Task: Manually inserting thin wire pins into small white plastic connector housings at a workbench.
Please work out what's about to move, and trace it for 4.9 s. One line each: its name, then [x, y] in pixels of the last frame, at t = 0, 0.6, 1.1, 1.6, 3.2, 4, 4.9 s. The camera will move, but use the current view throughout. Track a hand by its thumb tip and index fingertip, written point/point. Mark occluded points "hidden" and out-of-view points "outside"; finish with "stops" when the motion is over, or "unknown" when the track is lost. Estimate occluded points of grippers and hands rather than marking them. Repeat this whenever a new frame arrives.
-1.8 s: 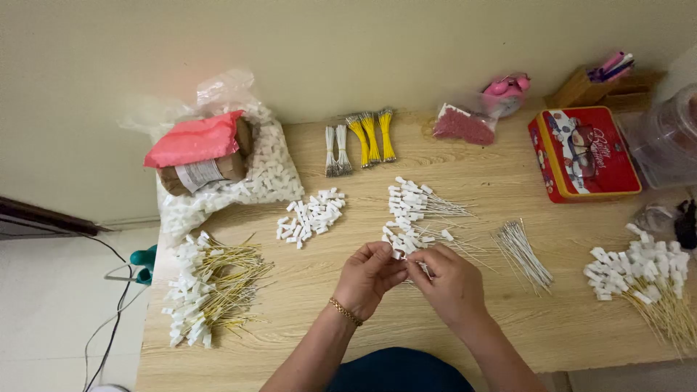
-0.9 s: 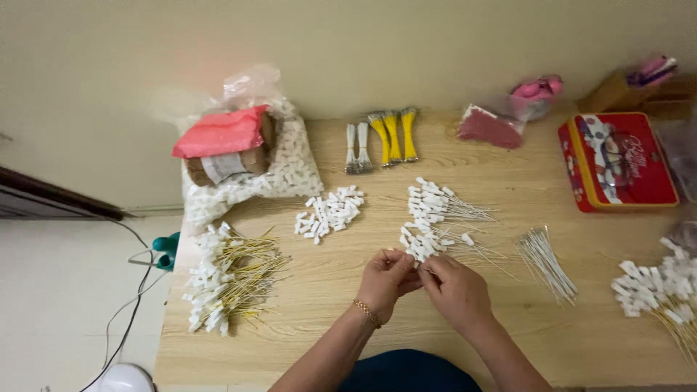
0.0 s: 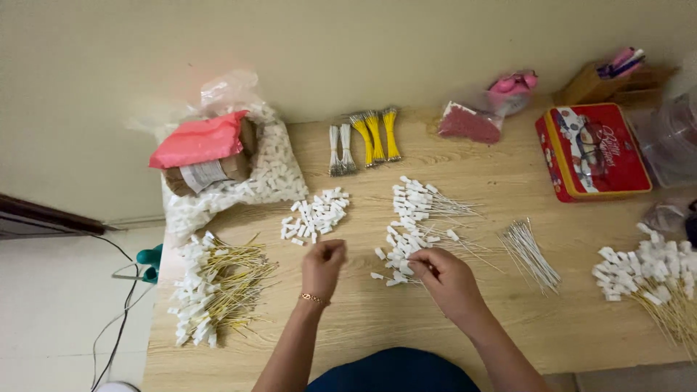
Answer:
bundle of thin white wires: [530, 254] [530, 254] [530, 254] [530, 254] [539, 244] [584, 233] [623, 229]
left hand: [343, 251]/[344, 245] [388, 261]/[393, 254] stops
right hand: [411, 267]/[410, 261] [415, 270]/[416, 271] [413, 273]/[412, 268] [411, 269]/[415, 271] [530, 252]/[538, 255] [569, 249]/[568, 246] [596, 251]/[582, 249]

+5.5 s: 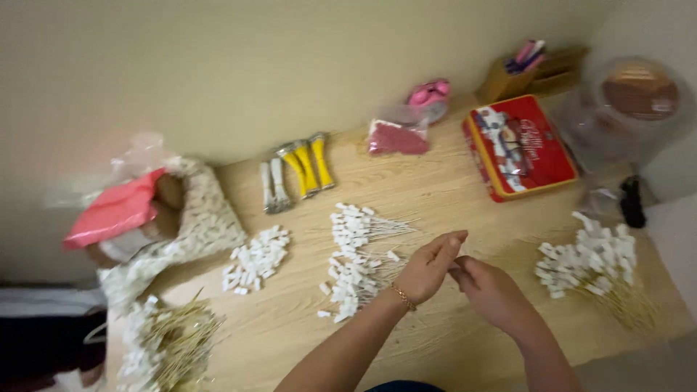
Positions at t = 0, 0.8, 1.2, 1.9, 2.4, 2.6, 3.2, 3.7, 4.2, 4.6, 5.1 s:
bundle of thin white wires: [457, 265] [444, 279] [424, 275] [381, 268] [365, 257] [360, 259] [374, 272] [384, 297] [391, 301] [386, 299] [373, 286]
small white connector housing: hidden hidden hidden hidden hidden hidden hidden [348, 288] [363, 296] [365, 299] hidden
left hand: [453, 239]/[463, 234] [270, 248]/[270, 247] [279, 261]/[276, 256] [306, 328]/[292, 314] [326, 307]/[312, 290] [325, 300]/[317, 288] [319, 289]/[323, 285] [332, 286]/[341, 273] [348, 289]/[357, 286] [351, 290]/[356, 293] [336, 287]/[337, 295]
right hand: [456, 275]/[454, 279] [434, 292]/[435, 290] [413, 284]/[415, 287] [379, 279]/[389, 277] [363, 264]/[375, 269] [357, 270]/[363, 262] [366, 287]/[370, 276] [371, 307]/[378, 303] [383, 312]/[386, 298] [382, 313]/[384, 304] [375, 293]/[370, 289]

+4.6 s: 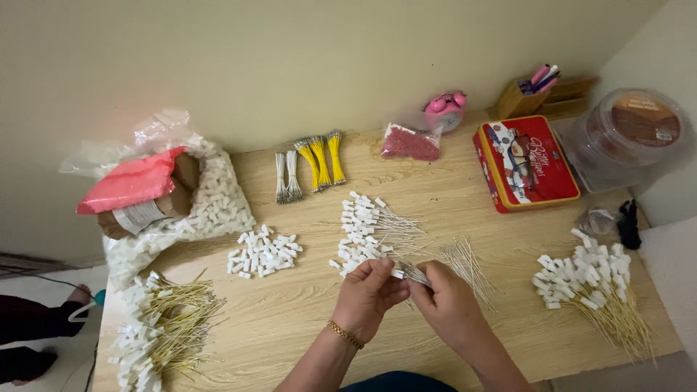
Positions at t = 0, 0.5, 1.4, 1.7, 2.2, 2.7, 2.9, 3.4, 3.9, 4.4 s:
bundle of thin white wires: [418, 275] [400, 267] [421, 264] [419, 272] [423, 272] [420, 279] [415, 278] [405, 275] [390, 271] [405, 252]
left hand: [386, 264]/[390, 268] [365, 265]/[365, 272] [316, 247]/[315, 245] [389, 273]/[394, 269] [384, 269]/[388, 271] [376, 266]/[377, 255] [379, 271]/[383, 258] [383, 277]/[387, 266] [312, 257]/[312, 245] [314, 255]/[310, 249]
right hand: [414, 287]/[416, 280] [403, 273]/[397, 270] [407, 278]/[405, 275] [406, 283]/[408, 284] [410, 285]/[405, 281] [406, 284]/[410, 282] [404, 287]/[410, 282] [401, 285]/[403, 284] [391, 278]/[390, 283] [400, 259]/[399, 261]

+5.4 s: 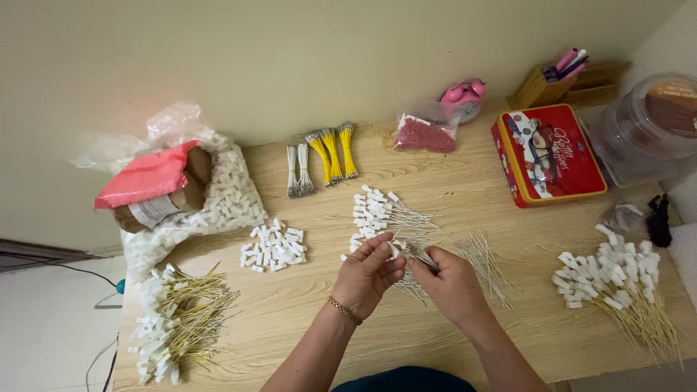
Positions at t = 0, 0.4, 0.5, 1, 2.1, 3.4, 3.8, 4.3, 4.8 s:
bundle of thin white wires: [425, 258] [422, 257] [421, 257] [407, 257] [419, 244] [416, 253] [411, 254] [390, 253] [409, 232]
left hand: [384, 245]/[389, 236] [386, 248]/[390, 242] [387, 250]/[390, 245] [384, 255]/[384, 253] [342, 232]/[342, 227] [388, 253]/[387, 242] [387, 254]/[386, 245] [330, 268]/[323, 255] [300, 283]/[299, 279]
right hand: [413, 266]/[415, 268] [411, 267]/[415, 269] [410, 265]/[415, 267] [402, 265]/[403, 263] [405, 252]/[406, 254] [409, 263]/[412, 260] [405, 265]/[408, 262] [387, 260]/[388, 265] [404, 240]/[403, 239]

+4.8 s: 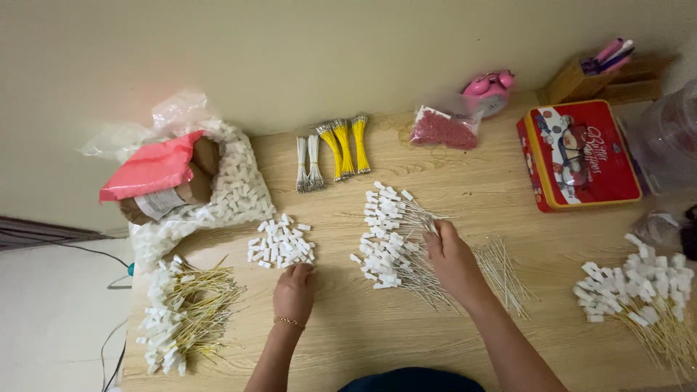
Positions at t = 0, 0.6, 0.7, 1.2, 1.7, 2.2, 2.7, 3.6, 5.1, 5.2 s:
bundle of thin white wires: [432, 228] [448, 255] [448, 255] [452, 253] [447, 254] [447, 255] [439, 256] [421, 250] [453, 255] [449, 256]
left hand: [316, 273]/[315, 269] [420, 255]/[420, 248] [419, 253]/[419, 248] [409, 252]/[415, 239] [411, 256]/[413, 241] [408, 257]/[412, 242] [410, 259]/[415, 246] [309, 231]/[309, 225] [412, 240]/[422, 247] [414, 241]/[424, 248]
right hand: [426, 236]/[425, 235] [436, 263]/[434, 264] [435, 263]/[432, 264] [436, 262]/[435, 265] [431, 265]/[434, 264] [434, 265]/[437, 262] [430, 266]/[433, 268] [418, 259]/[416, 257] [437, 263]/[440, 263] [435, 265]/[438, 262]

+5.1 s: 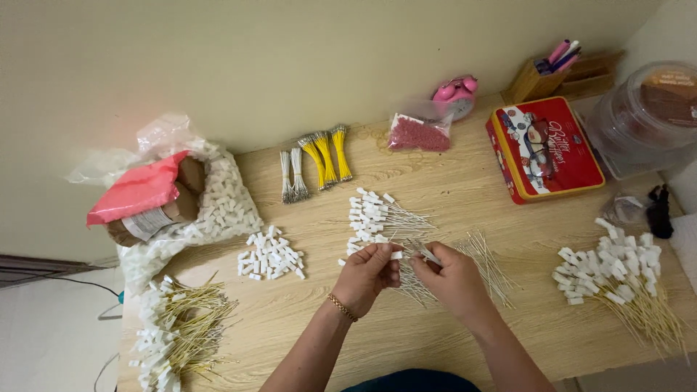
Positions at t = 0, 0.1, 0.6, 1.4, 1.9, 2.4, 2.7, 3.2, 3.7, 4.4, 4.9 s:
bundle of thin white wires: [427, 254] [423, 255] [409, 256] [402, 248] [409, 255] [422, 254] [426, 255] [419, 262] [407, 259] [397, 258] [402, 248]
left hand: [388, 243]/[399, 249] [390, 244]/[401, 250] [384, 247]/[388, 254] [304, 279]/[295, 275] [371, 255]/[373, 244] [395, 257]/[400, 254] [380, 249]/[385, 240] [374, 246]/[380, 241] [377, 252]/[379, 257] [350, 255]/[343, 248] [309, 266]/[307, 262]
right hand: [413, 263]/[415, 263] [410, 265]/[414, 262] [401, 263]/[403, 265] [396, 257]/[396, 256] [399, 266]/[399, 269] [408, 265]/[408, 268] [409, 267]/[410, 268] [407, 267]/[411, 260] [400, 271]/[405, 261] [395, 269]/[396, 271] [399, 258]/[398, 252]

